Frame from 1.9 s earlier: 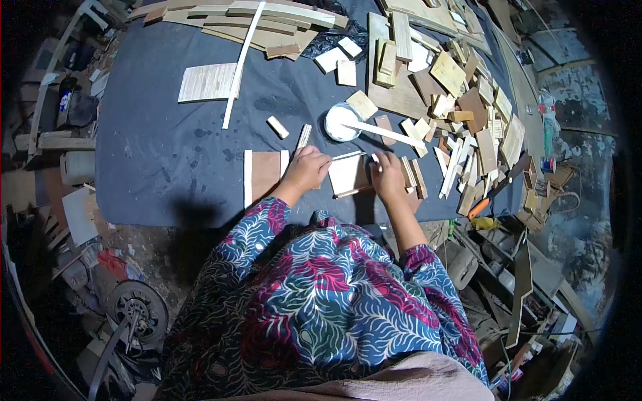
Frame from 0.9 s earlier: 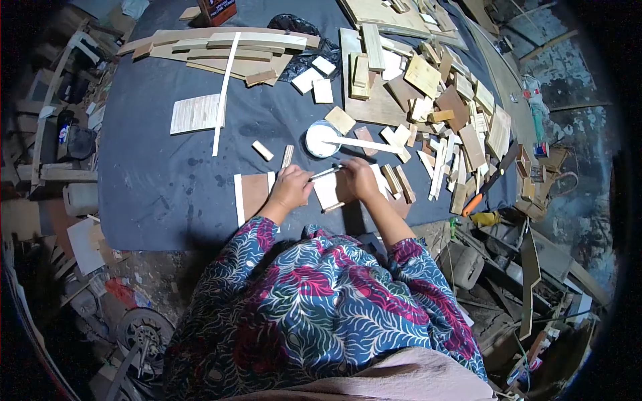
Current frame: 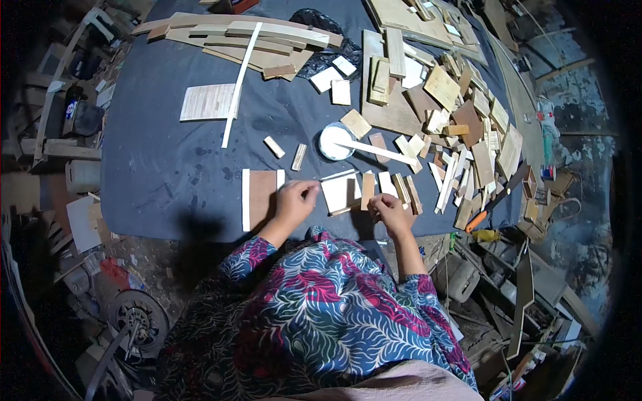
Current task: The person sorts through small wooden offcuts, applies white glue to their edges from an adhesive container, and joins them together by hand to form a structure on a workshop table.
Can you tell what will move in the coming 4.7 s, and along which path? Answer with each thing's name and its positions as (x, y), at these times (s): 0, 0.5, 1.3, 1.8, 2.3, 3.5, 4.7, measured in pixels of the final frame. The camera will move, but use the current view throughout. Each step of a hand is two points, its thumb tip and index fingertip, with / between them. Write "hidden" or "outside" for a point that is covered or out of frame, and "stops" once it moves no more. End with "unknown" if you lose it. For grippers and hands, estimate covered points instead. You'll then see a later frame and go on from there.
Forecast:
left hand: (317, 188)/(317, 184) (339, 201)/(337, 195) (327, 209)/(326, 205) (325, 199)/(322, 192) (325, 182)/(325, 180) (321, 182)/(320, 180) (328, 219)/(323, 227)
right hand: (372, 200)/(370, 204) (371, 199)/(373, 200) (368, 193)/(373, 192) (378, 187)/(382, 181) (355, 180)/(352, 173) (359, 177)/(356, 172) (346, 226)/(347, 221)

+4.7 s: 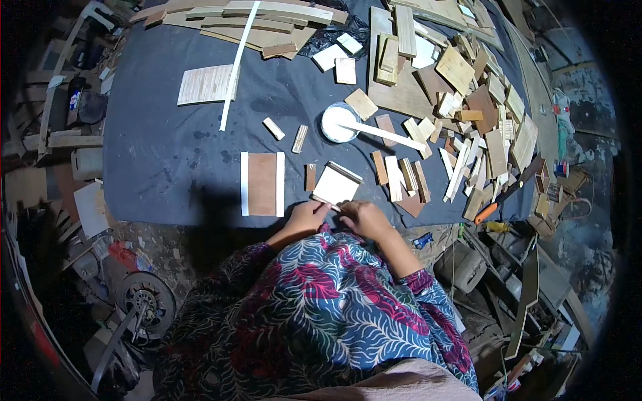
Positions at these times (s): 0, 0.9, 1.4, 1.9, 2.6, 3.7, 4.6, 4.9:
square wooden panel with two raised sides: (337, 185) (349, 194) (352, 193) (352, 194) (356, 196) (350, 198) stops
left hand: (329, 205)/(324, 213) (336, 199)/(329, 190) (351, 209)/(356, 185) (350, 209)/(356, 186) (355, 192)/(359, 180) (353, 181)/(356, 176) (338, 175)/(339, 171) (325, 204)/(319, 195)
right hand: (348, 213)/(349, 208) (376, 216)/(377, 214) (365, 209)/(369, 211) (365, 207)/(369, 210) (379, 215)/(382, 218) (363, 207)/(367, 211) (383, 206)/(383, 209) (373, 210)/(372, 207)

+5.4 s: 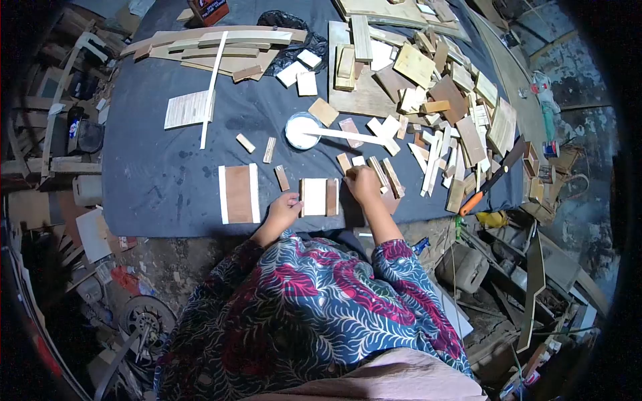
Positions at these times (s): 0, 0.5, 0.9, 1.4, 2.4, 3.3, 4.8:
flat brown wooden strip: (344, 163) (357, 167) stops
left hand: (302, 203)/(296, 196) (304, 206)/(297, 195) (304, 206)/(298, 197) (304, 206)/(297, 196) (305, 205)/(298, 197) (287, 204)/(290, 206) (296, 200)/(297, 208)
right hand: (347, 177)/(352, 174) (330, 197)/(343, 198) (325, 201)/(336, 203) (337, 200)/(343, 203) (335, 199)/(340, 202) (396, 162)/(405, 156) (447, 166)/(446, 162)

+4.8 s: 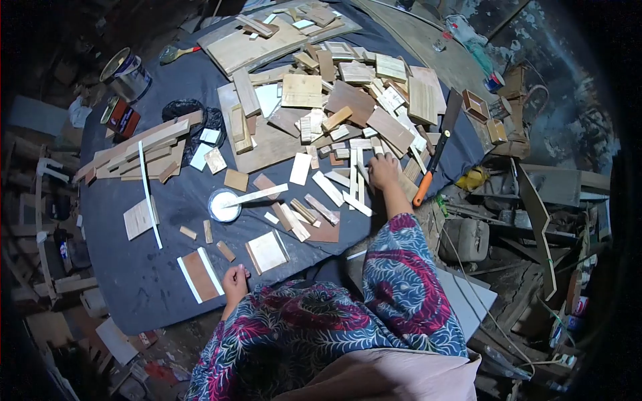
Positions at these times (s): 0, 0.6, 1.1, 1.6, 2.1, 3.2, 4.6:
narrow pale wooden strip: hidden hidden hidden hidden (340, 174) (314, 223) (277, 239)
long pale wooden block: (386, 160) (373, 166) (328, 208) (341, 187) hidden hidden hidden
left hand: (240, 266)/(245, 271) (245, 268)/(247, 270) (248, 266)/(246, 262) (246, 265)/(246, 263) (245, 269)/(244, 267) (249, 261)/(246, 259) (262, 275)/(244, 242)
right hand: (374, 169)/(372, 164) (370, 162)/(371, 161) (346, 217)/(347, 212) (323, 205)/(329, 196) (345, 185)/(350, 182) (328, 227)/(326, 223) (279, 241)/(288, 237)

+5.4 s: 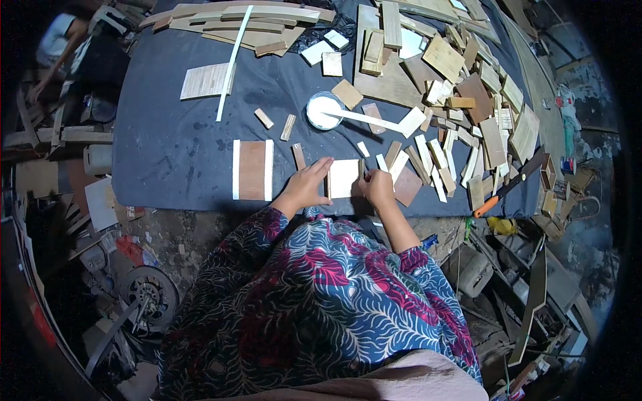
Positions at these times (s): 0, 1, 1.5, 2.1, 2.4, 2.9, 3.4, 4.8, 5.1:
square wooden panel with two raised sides: (345, 178) (346, 170) (347, 164) (346, 164) (344, 167) stops
narrow pale wooden strip: (362, 173) (396, 158) (346, 188) (352, 187) (362, 150) (380, 150) (365, 158) (382, 143) (381, 161)
left hand: (328, 202)/(331, 158) (328, 190)/(336, 151) (322, 176)/(320, 164) (333, 171)/(333, 170) (329, 148)/(324, 146) (333, 159)/(328, 154) (337, 159)/(331, 144) (333, 157)/(333, 146) (328, 156)/(327, 146)
right hand: (362, 180)/(367, 179) (397, 164)/(399, 163) (348, 181)/(349, 179) (358, 186)/(358, 186) (375, 157)/(375, 158) (385, 164)/(382, 160) (379, 163)/(376, 162) (396, 156)/(397, 156) (394, 176)/(394, 174)

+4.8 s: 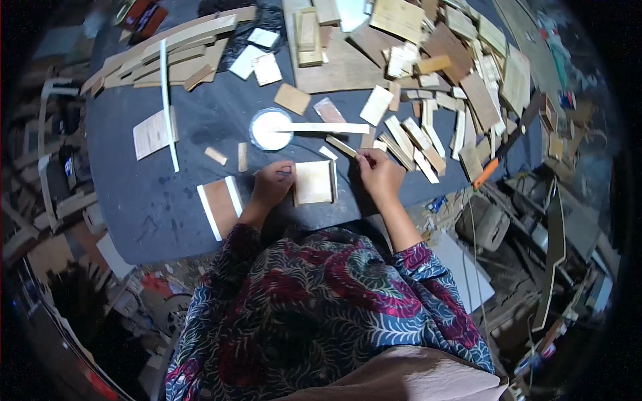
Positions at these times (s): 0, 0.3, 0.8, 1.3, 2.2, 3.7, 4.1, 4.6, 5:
square wooden panel with two raised sides: (314, 182) (313, 182) (319, 182) (327, 185) (337, 181) (338, 183) (340, 183) (338, 184) (334, 184)
narrow pale wooden strip: (343, 147) (350, 164) (366, 157) (333, 184) (328, 186) (332, 188) (335, 185) (331, 187) (323, 191)
left hand: (295, 176)/(292, 164) (291, 174)/(288, 163) (305, 188)/(290, 176) (317, 191)/(313, 186) (323, 186)/(323, 182) (325, 185)/(324, 183) (326, 185)/(325, 182) (322, 187)/(323, 183) (310, 181)/(318, 185)
right hand: (362, 158)/(364, 156) (368, 177)/(368, 173) (373, 175)/(376, 175) (350, 186)/(355, 185) (338, 208)/(342, 203) (367, 193)/(358, 201) (344, 207)/(349, 213) (338, 209)/(347, 217) (332, 213)/(339, 216)

